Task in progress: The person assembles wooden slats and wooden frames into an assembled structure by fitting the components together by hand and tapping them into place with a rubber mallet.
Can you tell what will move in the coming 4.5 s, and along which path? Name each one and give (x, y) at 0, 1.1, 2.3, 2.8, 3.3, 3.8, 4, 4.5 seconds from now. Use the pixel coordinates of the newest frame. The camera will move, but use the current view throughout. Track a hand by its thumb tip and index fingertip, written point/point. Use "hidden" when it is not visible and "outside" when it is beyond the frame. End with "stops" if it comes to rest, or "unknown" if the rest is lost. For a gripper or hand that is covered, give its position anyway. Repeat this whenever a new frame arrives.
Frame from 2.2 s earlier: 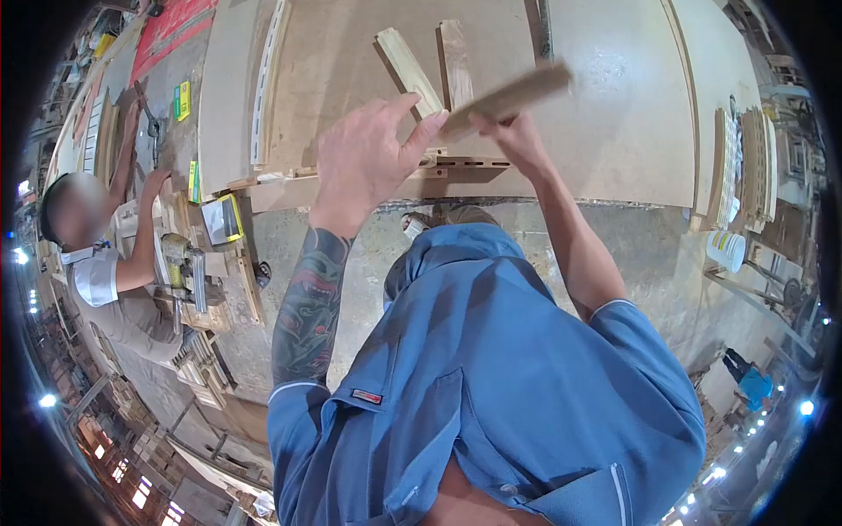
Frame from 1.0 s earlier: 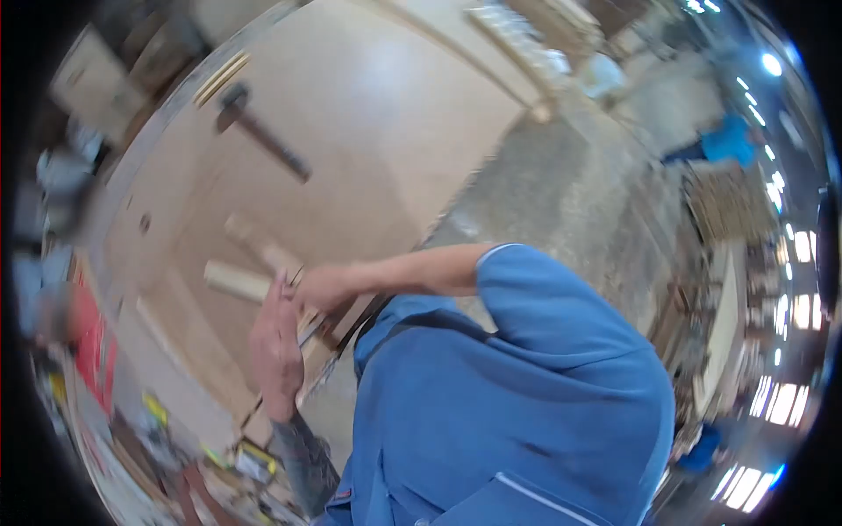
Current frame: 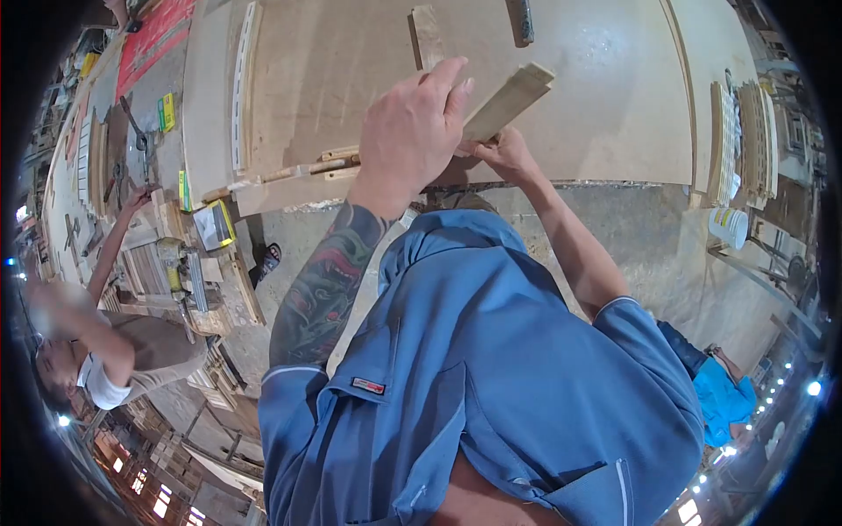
wooden slat: hidden hidden hidden (380, 219) (246, 299) (228, 281) (192, 267) (162, 186)
pale wooden slat: (505, 105) hidden hidden (465, 165) (383, 209) (293, 232) (246, 228) (186, 172)
wooden slat: (429, 47) (428, 46) (517, 143) (519, 159) (435, 189) (319, 221) (263, 219) (191, 169)
slatted wooden frame: (345, 181) (359, 22) (427, 161) (306, 249) (232, 284) (220, 269) (190, 256) (160, 189)
long pale slotted wooden rail: (243, 85) (243, 85) (243, 85) (243, 85) (243, 85) (243, 85) (243, 85) (185, 111)
left hand: (469, 86)/(457, 67) (517, 101)/(488, 84) (510, 87)/(494, 64) (417, 174)/(423, 182) (307, 252)/(342, 219) (337, 220)/(343, 217) (312, 207)/(316, 208) (270, 182)/(275, 188)
right hand: (466, 145)/(463, 135) (436, 69)/(449, 52) (497, 152)/(490, 139) (490, 152)/(487, 134) (467, 96)/(446, 81) (294, 55)/(260, 55) (255, 57)/(225, 67) (224, 94)/(219, 90)

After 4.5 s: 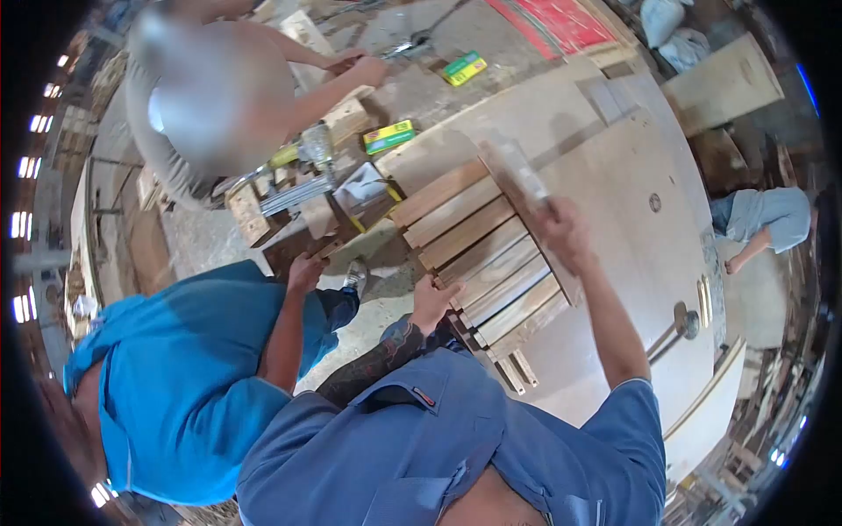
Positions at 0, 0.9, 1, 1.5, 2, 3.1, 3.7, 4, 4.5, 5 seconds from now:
wooden slat: (505, 292) (626, 218) (656, 205) stops
pale wooden slat: (518, 310) (639, 233) (667, 216) stops
wooden slat: (529, 327) (650, 247) (678, 227) stops
slatted wooden frame: (482, 255) (601, 187) (631, 179) stops
long pale slotted wooden rail: (534, 195) (615, 150) (636, 139) stops
left hand: (462, 286)/(452, 284) (579, 200)/(561, 194) (587, 197)/(575, 197) (502, 302)/(502, 302) stops
right hand: (541, 213)/(542, 202) (552, 360)/(573, 359) stops

